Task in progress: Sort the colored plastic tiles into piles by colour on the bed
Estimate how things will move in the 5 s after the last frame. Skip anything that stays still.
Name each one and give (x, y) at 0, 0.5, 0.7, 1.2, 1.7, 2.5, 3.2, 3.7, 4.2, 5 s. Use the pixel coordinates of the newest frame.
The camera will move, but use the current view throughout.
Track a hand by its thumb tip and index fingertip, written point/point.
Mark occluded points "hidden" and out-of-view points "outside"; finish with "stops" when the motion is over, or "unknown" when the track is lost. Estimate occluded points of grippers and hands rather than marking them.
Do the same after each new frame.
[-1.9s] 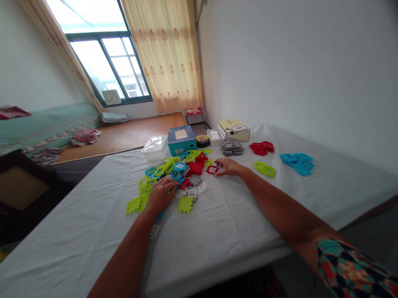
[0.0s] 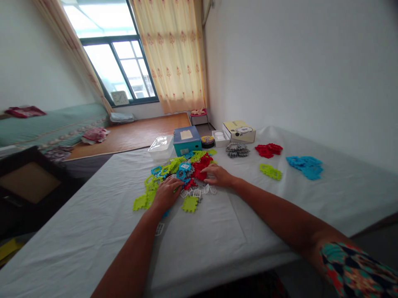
solid red tile: (201, 175) (245, 145) hidden hidden hidden hidden hidden hidden hidden hidden
blue plastic tile: (185, 168) (185, 168) (185, 168) (185, 168) (185, 168) (191, 175) (203, 172) (208, 176) (207, 171) (317, 161)
left hand: (181, 187)/(185, 186) (181, 187)/(184, 185) (181, 187)/(185, 186) (182, 187)/(186, 184) (184, 186)/(185, 175) (189, 188)/(194, 185) (184, 188)/(185, 181) (179, 192)/(187, 182) (180, 184)/(184, 179) (187, 184)/(192, 179)
right hand: (206, 181)/(201, 173) (243, 150)/(246, 144) unknown

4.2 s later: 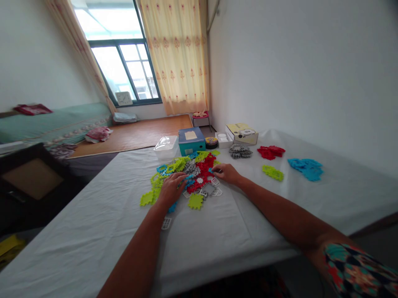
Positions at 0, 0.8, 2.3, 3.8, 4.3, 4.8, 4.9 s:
blue plastic tile: (211, 171) (316, 163) hidden hidden hidden hidden hidden
lime green tile: hidden hidden hidden hidden (213, 155) (197, 158) (196, 157)
left hand: (186, 181)/(189, 177) (193, 182)/(197, 177) (177, 178)/(178, 176) (182, 183)/(184, 180) (181, 182)/(184, 181) (184, 181)/(184, 173) (187, 183)/(183, 170)
right hand: (215, 175)/(211, 173) (317, 164)/(313, 158) (218, 181)/(214, 177) (302, 158)/(303, 158) (213, 155)/(214, 152) (201, 156)/(202, 155) (198, 159)/(198, 156)

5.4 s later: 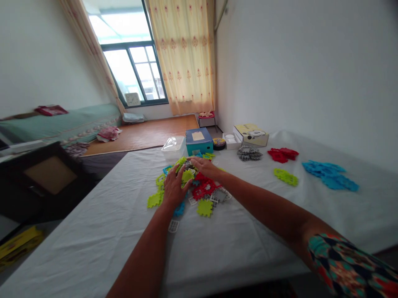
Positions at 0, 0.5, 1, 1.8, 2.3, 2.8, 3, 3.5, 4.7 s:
lime green tile: (212, 164) (220, 171) (252, 165) hidden hidden hidden hidden hidden hidden
red square frame tile: hidden hidden hidden (220, 182) (219, 184) (221, 182) (234, 169) (228, 183) (228, 183)
white window insert: hidden hidden hidden (221, 183) (228, 180) (226, 181) (240, 175) (243, 170) (245, 173)
left hand: (190, 180)/(184, 166) (184, 178)/(189, 174) (194, 185)/(195, 182) (189, 181)/(196, 175) (200, 186)/(206, 184) (202, 187)/(207, 184) (200, 186)/(205, 184) stops
right hand: (192, 160)/(186, 160) (222, 177)/(218, 169) (253, 170)/(251, 163) (227, 188)/(222, 182) (229, 183)/(226, 178) (228, 184)/(224, 181) (238, 175)/(235, 173) (239, 170)/(239, 171) (217, 199)/(210, 191)

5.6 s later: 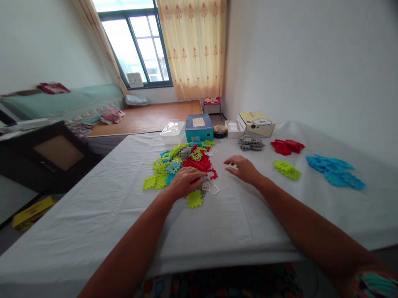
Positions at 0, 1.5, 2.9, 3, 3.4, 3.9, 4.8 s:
left hand: (203, 180)/(207, 176) (207, 190)/(208, 184) (192, 179)/(197, 181) (193, 182)/(198, 183) (190, 192)/(203, 186) (197, 193)/(201, 187) (180, 165)/(184, 165)
right hand: (226, 169)/(224, 166) (213, 182)/(209, 181) (207, 185)/(207, 183) (208, 181)/(208, 181) (233, 159)/(234, 159) (229, 162)/(225, 160) (166, 222)/(164, 216)

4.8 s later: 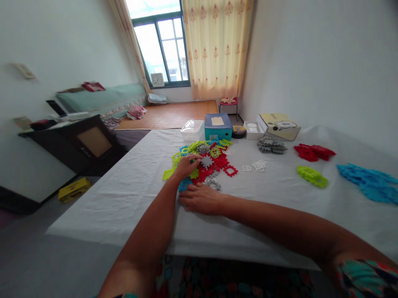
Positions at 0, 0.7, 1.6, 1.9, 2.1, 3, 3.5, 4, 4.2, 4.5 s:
white window insert: (183, 201) (193, 197) hidden hidden hidden hidden hidden hidden hidden hidden
red openwork tile: hidden hidden (221, 164) (218, 164) (218, 163) (241, 143) (317, 154) hidden hidden hidden
left hand: (200, 160)/(203, 160) (196, 157)/(199, 155) (209, 169)/(210, 159) (196, 159)/(195, 152) (204, 162)/(205, 157) (207, 163)/(210, 160) (206, 163)/(210, 162) stops
right hand: (186, 208)/(184, 204) (194, 198)/(195, 198) (225, 163)/(223, 163) (223, 164)/(220, 164) (222, 164)/(219, 164) (245, 146)/(245, 145) (320, 156)/(320, 158) (233, 166)/(232, 161) (221, 174)/(218, 167) (222, 177)/(218, 171)

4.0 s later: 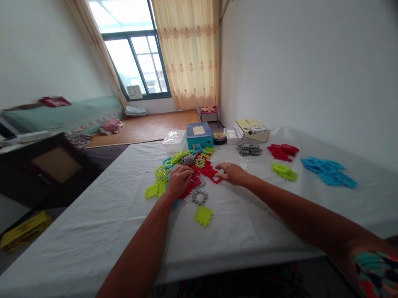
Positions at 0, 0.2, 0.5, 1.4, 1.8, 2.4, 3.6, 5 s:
red square frame tile: (216, 178) (213, 179) (209, 182) (217, 181) stops
red plastic tile: (209, 171) (205, 172) (205, 173) (264, 149) (279, 149) hidden hidden hidden
red plastic tile: hidden hidden hidden (208, 169) (208, 169) (207, 171) (283, 147) hidden
right hand: (218, 174)/(217, 169) (208, 183)/(204, 176) (208, 186)/(204, 180) (261, 154)/(261, 149) (276, 141)/(278, 140) (207, 177)/(206, 168) (282, 149)/(284, 144) (202, 172)/(198, 169)

